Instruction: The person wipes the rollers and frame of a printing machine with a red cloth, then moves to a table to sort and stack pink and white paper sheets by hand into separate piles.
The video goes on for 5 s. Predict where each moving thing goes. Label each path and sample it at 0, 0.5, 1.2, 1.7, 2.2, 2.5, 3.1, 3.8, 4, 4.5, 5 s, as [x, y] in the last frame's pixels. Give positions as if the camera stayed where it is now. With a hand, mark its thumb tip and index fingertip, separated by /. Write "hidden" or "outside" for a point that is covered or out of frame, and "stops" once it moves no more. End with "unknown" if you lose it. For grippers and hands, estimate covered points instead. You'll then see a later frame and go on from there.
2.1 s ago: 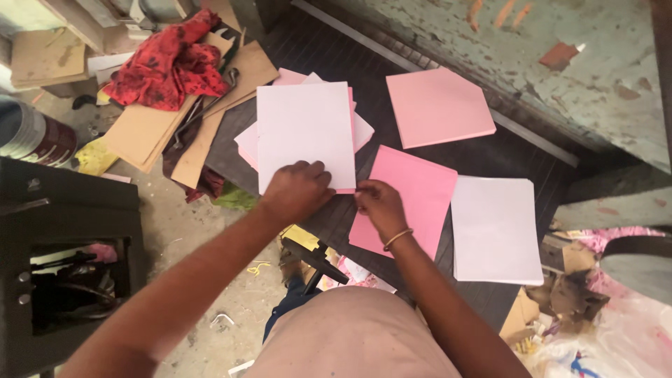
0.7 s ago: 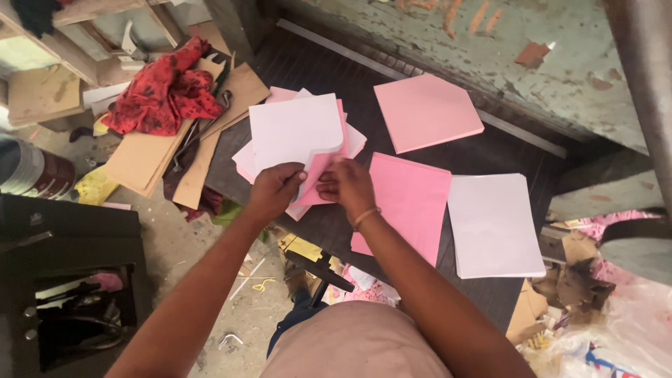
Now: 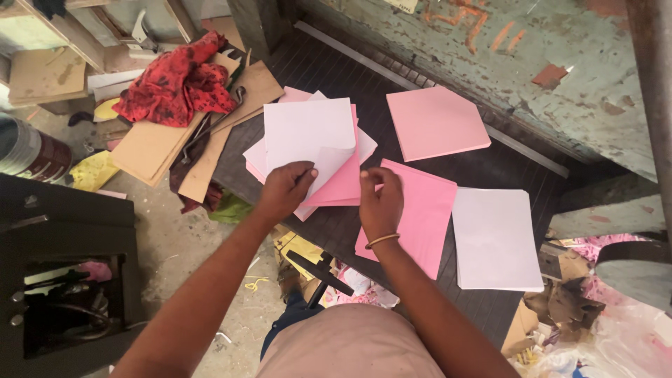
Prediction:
white paper sheets: [308, 139] [371, 174] [507, 253] stops
bright pink paper sheets: [340, 185] [340, 185] [340, 185] [337, 142] [328, 137] [328, 144] [431, 225] [414, 220] stops
pale pink paper sheets: hidden hidden hidden [340, 192] [340, 192] [340, 192] [340, 192] [322, 141] [325, 142] [317, 137] [318, 139]
left hand: [316, 174]/[314, 171] [330, 199]/[328, 179] [327, 203]/[325, 191] [321, 185]/[316, 182] [318, 185]/[318, 181] [321, 197]/[319, 187] [327, 207]/[324, 192] [326, 192]/[320, 187] [326, 184]/[320, 181] [317, 177]/[311, 173] [317, 179]/[311, 174]
right hand: [364, 170]/[371, 167] [408, 213]/[422, 195] [475, 242]/[484, 229] [364, 198]/[365, 186] [363, 193]/[363, 186] [359, 173]/[350, 178] [447, 271]/[452, 259] [430, 265]/[445, 250] [418, 245]/[425, 234] [352, 200]/[362, 191] [340, 191]/[366, 180]

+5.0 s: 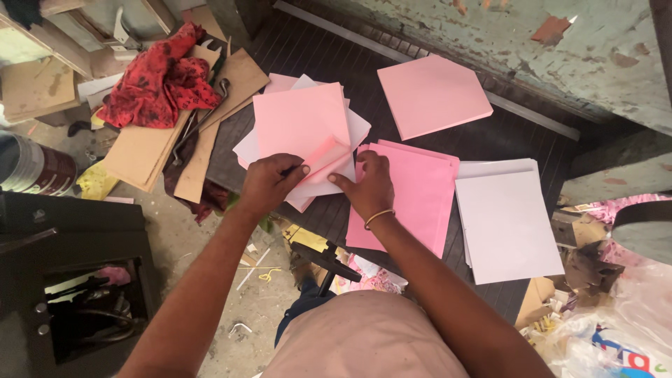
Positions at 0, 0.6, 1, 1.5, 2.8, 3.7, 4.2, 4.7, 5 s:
pale pink paper sheets: [301, 129] [303, 137] [337, 138] [447, 114] [438, 98] stops
white paper sheets: hidden hidden [274, 127] [274, 127] [302, 130] [301, 133] [300, 133] [299, 126] [298, 126]
left hand: [307, 170]/[301, 165] [316, 202]/[308, 184] [300, 173]/[290, 158] [320, 198]/[312, 172] [298, 176]/[299, 172] [296, 174]/[297, 170] [293, 170]/[292, 164] [290, 168]/[290, 164] [297, 172]/[294, 164]
right hand: [333, 179]/[359, 165] [341, 162]/[339, 162] [378, 167]/[374, 154] [446, 152]/[453, 141] [361, 180]/[362, 177] [355, 182]/[360, 174] [339, 172]/[355, 159] [339, 147]/[323, 158] [319, 149]/[327, 154]

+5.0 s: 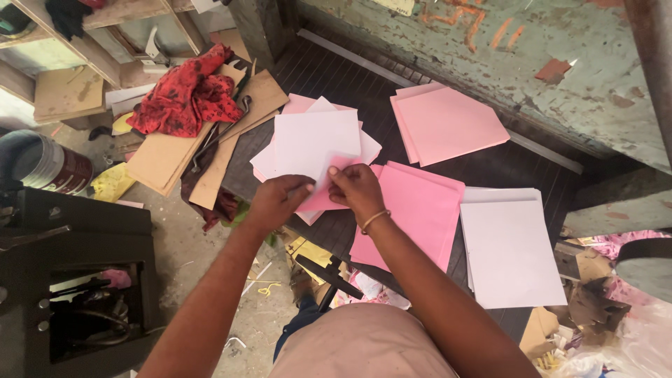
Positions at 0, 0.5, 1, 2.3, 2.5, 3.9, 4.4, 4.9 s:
left hand: [311, 189]/[309, 181] [311, 189]/[310, 185] [312, 188]/[310, 185] [311, 187]/[307, 185] [325, 199]/[319, 187] [325, 196]/[319, 191] [328, 202]/[320, 191] [322, 202]/[312, 192]
right hand: [334, 168]/[341, 173] [353, 154]/[341, 175] [363, 157]/[341, 171] [348, 177]/[332, 180] [342, 172]/[338, 191] [347, 184]/[356, 176] [344, 182]/[354, 193] [359, 166]/[348, 170]

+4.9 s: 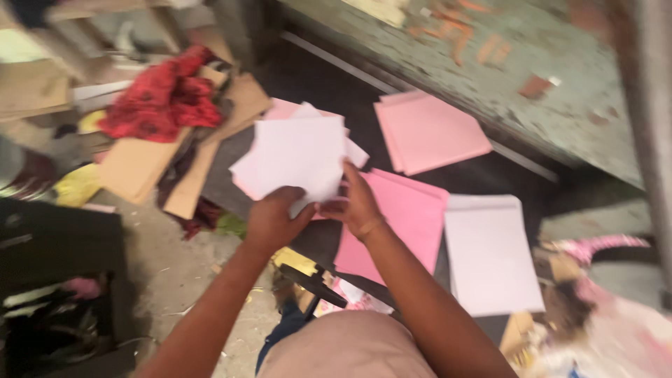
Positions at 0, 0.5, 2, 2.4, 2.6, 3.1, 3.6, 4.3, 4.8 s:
white paper sheets: [300, 159] [417, 210] [495, 264] stops
bright pink paper sheets: hidden [313, 159] [304, 153] [304, 154] [303, 165] [403, 214] [391, 231] stops
pale pink paper sheets: hidden hidden [329, 200] [329, 200] [329, 200] [329, 200] [298, 154] [380, 189] [456, 141]
left hand: [310, 205]/[300, 195] [317, 214]/[311, 189] [301, 198]/[301, 194] [300, 199]/[299, 195] [303, 210]/[300, 198] [305, 221]/[297, 203] [303, 201]/[299, 193] [311, 241]/[301, 221] [294, 249]/[288, 230]
right hand: [347, 169]/[336, 173] [454, 247]/[455, 227] [355, 212]/[352, 208] [354, 200]/[351, 204] [350, 178]/[337, 179] [426, 257]/[431, 238] [402, 263]/[418, 241] [403, 217]/[409, 198] [443, 166]/[462, 154]

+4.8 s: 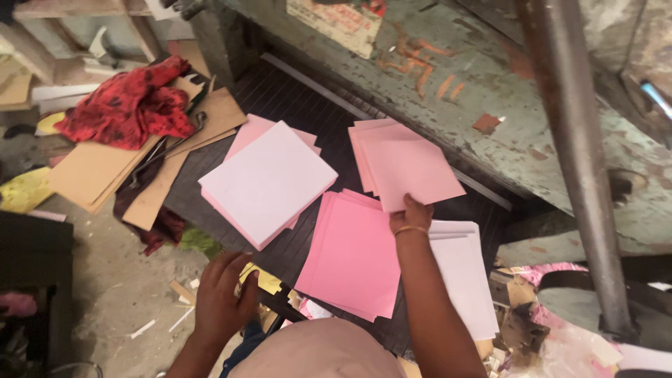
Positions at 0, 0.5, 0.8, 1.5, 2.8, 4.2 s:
pale pink paper sheets: [418, 173] [403, 161] stops
white paper sheets: [269, 183] [260, 186] [262, 178] [261, 177] [446, 303] [446, 303]
bright pink paper sheets: hidden hidden hidden [296, 207] [270, 174] [256, 172]
left hand: [255, 274]/[249, 254] [271, 244]/[262, 230] [264, 225]/[259, 227] [253, 219]/[251, 219] [268, 222]/[258, 224] [263, 204]/[260, 205]
right hand: [406, 196]/[423, 186] [386, 195]/[395, 186] [323, 239]/[322, 234] [295, 231]/[294, 227] [435, 253]/[434, 239] [287, 220]/[284, 206]

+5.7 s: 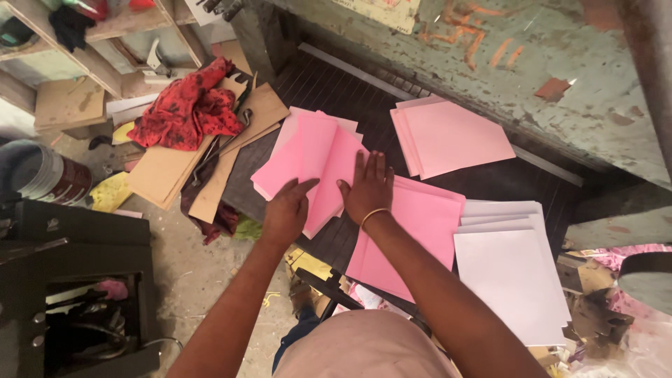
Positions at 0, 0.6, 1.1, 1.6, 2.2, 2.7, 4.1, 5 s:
bright pink paper sheets: [304, 160] [296, 152] [310, 160] [413, 243] stops
pale pink paper sheets: hidden [355, 164] [355, 164] [355, 164] [324, 165] [314, 164] [308, 155] [395, 165]
left hand: [303, 194]/[315, 176] [309, 198]/[304, 173] [318, 214]/[303, 172] [325, 220]/[312, 202] [329, 206]/[323, 207] [315, 193]/[312, 196] [323, 204]/[315, 184] [322, 213]/[311, 188]
right hand: [339, 180]/[361, 149] [320, 194]/[321, 171] [317, 189]/[327, 170] [440, 262]/[435, 239] [394, 201]/[395, 193] [352, 205]/[350, 200] [334, 201]/[329, 182] [406, 196]/[415, 179]

